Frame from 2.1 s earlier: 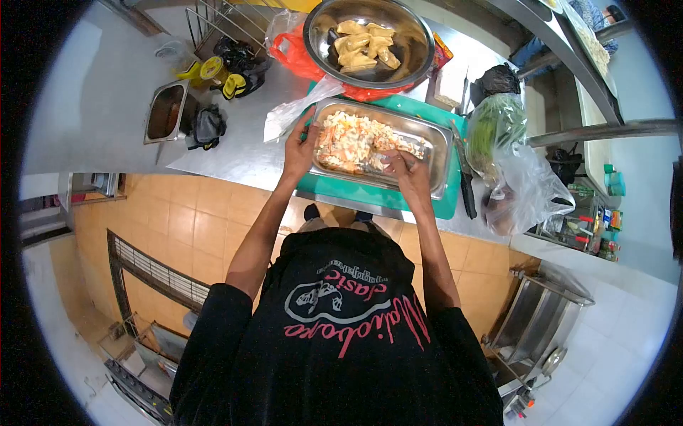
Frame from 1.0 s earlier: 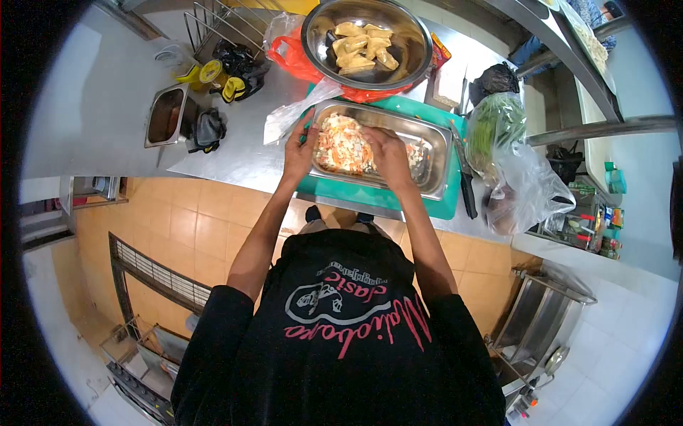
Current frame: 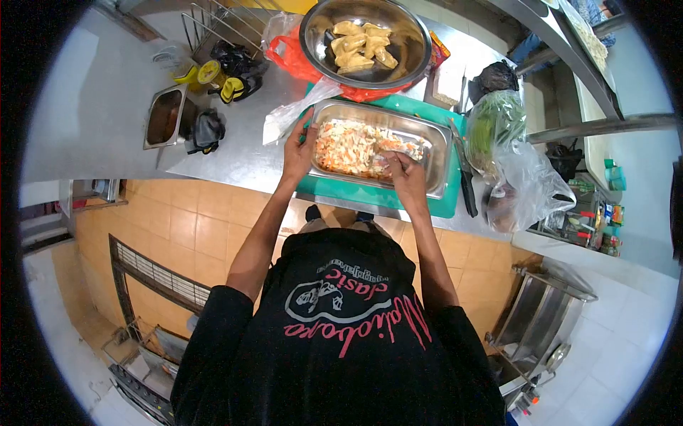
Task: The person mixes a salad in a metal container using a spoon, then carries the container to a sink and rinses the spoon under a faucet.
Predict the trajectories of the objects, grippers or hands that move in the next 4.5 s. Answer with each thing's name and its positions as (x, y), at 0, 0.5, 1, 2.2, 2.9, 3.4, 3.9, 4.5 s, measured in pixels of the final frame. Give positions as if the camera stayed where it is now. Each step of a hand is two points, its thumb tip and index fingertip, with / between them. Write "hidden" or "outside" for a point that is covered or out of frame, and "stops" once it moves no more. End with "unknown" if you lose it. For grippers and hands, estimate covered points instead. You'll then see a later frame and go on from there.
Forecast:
metal spoon: (379, 157) (356, 149) (350, 155) (365, 132) (410, 153) (408, 177) (357, 146) (368, 132)
right hand: (389, 155)/(384, 155) (367, 163)/(365, 155) (363, 163)/(362, 156) (374, 141)/(372, 132) (422, 160)/(419, 154) (426, 173)/(421, 175) (374, 156)/(370, 151) (379, 142)/(378, 135)

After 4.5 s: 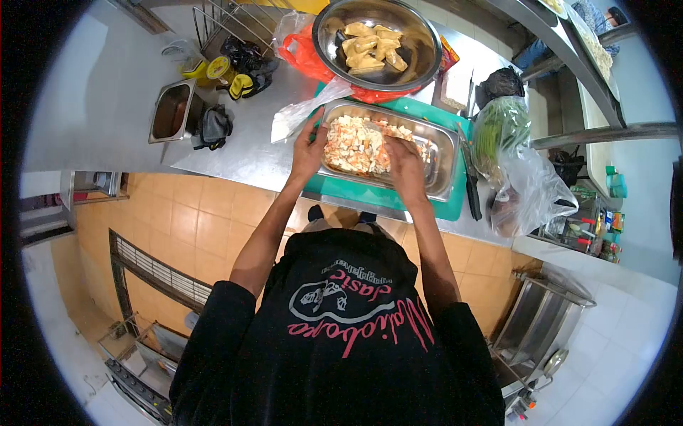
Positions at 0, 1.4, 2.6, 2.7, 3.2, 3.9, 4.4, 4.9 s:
metal spoon: (379, 133) (434, 150) (398, 150) (426, 158) (388, 154) (420, 147) (355, 129) (356, 164)
right hand: (390, 144)/(388, 136) (445, 157)/(441, 152) (412, 162)/(408, 155) (437, 162)/(430, 157) (403, 160)/(396, 155) (430, 155)/(426, 149) (366, 142)/(364, 131) (375, 169)/(369, 164)

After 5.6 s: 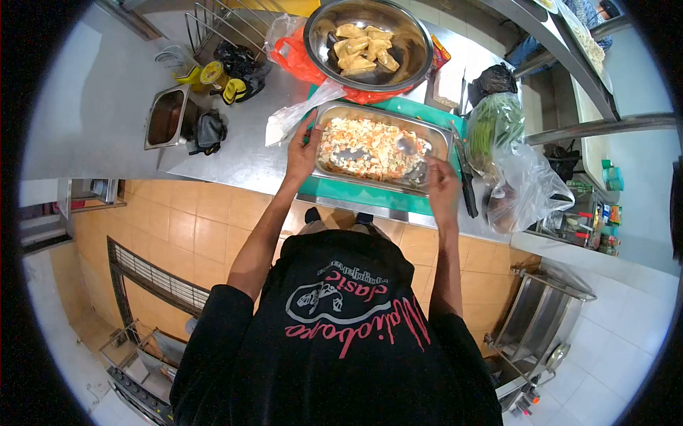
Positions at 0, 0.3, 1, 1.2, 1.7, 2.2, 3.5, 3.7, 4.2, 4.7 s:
metal spoon: (413, 152) (422, 144) (353, 151) (412, 146) (401, 172) (370, 141) (385, 129) (353, 131) (431, 152) (379, 155)
right hand: (429, 164)/(424, 159) (431, 151)/(429, 146) (369, 164)/(362, 153) (417, 159)/(411, 151) (412, 171)/(405, 170) (384, 152)/(380, 146) (394, 138)/(392, 132) (361, 145)/(358, 136) (437, 157)/(433, 151) (392, 163)/(388, 157)

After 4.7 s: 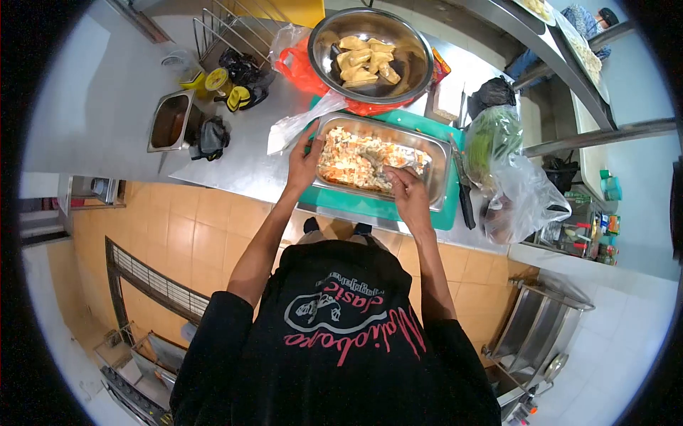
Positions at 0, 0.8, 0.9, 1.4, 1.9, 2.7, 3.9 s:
metal spoon: (379, 166) (369, 140) (353, 143) (340, 177) (433, 165) (360, 162) (380, 161)
right hand: (391, 174)/(388, 169) (377, 150)/(376, 143) (358, 152)/(355, 143) (355, 185)/(352, 177) (436, 175)/(433, 167) (377, 179)/(370, 168) (388, 164)/(382, 162)

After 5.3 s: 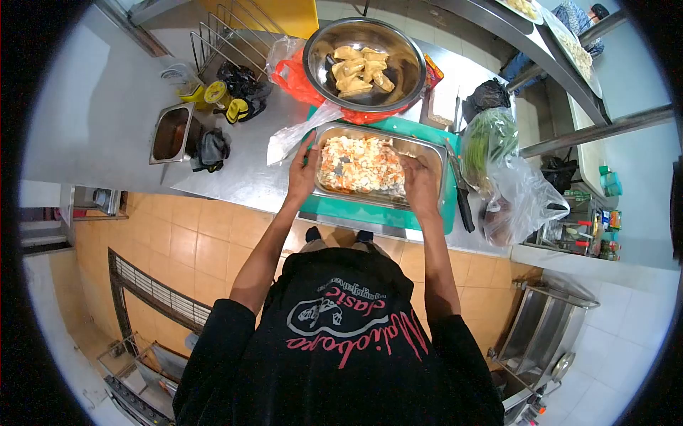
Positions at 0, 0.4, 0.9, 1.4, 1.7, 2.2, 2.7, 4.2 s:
metal spoon: (397, 153) (353, 145) (420, 165) (347, 152) (369, 170) (398, 177) (417, 194) (348, 148)
right hand: (406, 163)/(403, 155) (363, 157)/(358, 149) (423, 172)/(421, 164) (357, 163)/(352, 154) (383, 182)/(374, 173) (412, 185)/(407, 179) (431, 190)/(429, 194) (358, 162)/(351, 149)

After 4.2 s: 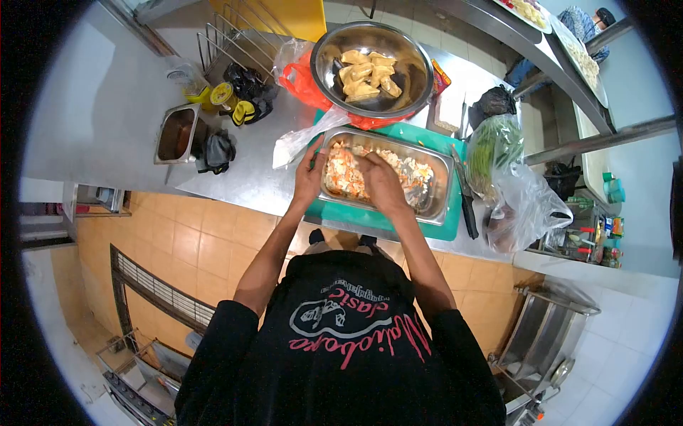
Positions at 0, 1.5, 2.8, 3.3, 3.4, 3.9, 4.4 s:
metal spoon: (354, 153) (418, 165) (435, 179) (445, 187) (442, 193) (397, 176) (420, 176)
right hand: (364, 168)/(358, 154) (430, 180)/(425, 167) (442, 191)/(442, 181) (454, 191)/(452, 185) (448, 198)/(447, 196) (410, 189)/(403, 175) (432, 188)/(425, 180)

